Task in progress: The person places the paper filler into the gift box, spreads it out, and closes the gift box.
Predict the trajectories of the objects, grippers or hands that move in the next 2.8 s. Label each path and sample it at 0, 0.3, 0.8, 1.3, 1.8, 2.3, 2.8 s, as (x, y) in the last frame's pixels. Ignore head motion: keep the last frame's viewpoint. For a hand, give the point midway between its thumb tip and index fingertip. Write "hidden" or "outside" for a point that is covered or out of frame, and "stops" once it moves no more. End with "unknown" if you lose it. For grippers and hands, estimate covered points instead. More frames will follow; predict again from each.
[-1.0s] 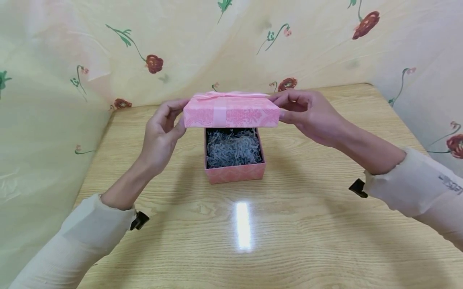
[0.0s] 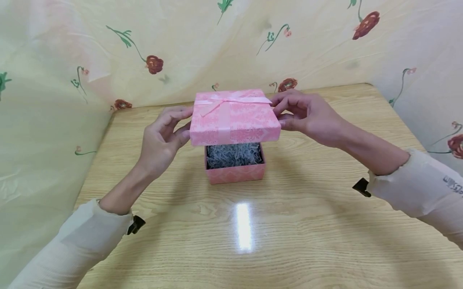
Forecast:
pink gift box lid with ribbon bow: (234, 116) (233, 119) (233, 127) (233, 130) (233, 139) (233, 139) (233, 136)
left hand: (200, 125) (199, 129) (201, 139) (203, 145) (205, 152) (208, 153) (208, 150)
right hand: (282, 121) (281, 125) (280, 130) (278, 136) (277, 144) (277, 147) (276, 143)

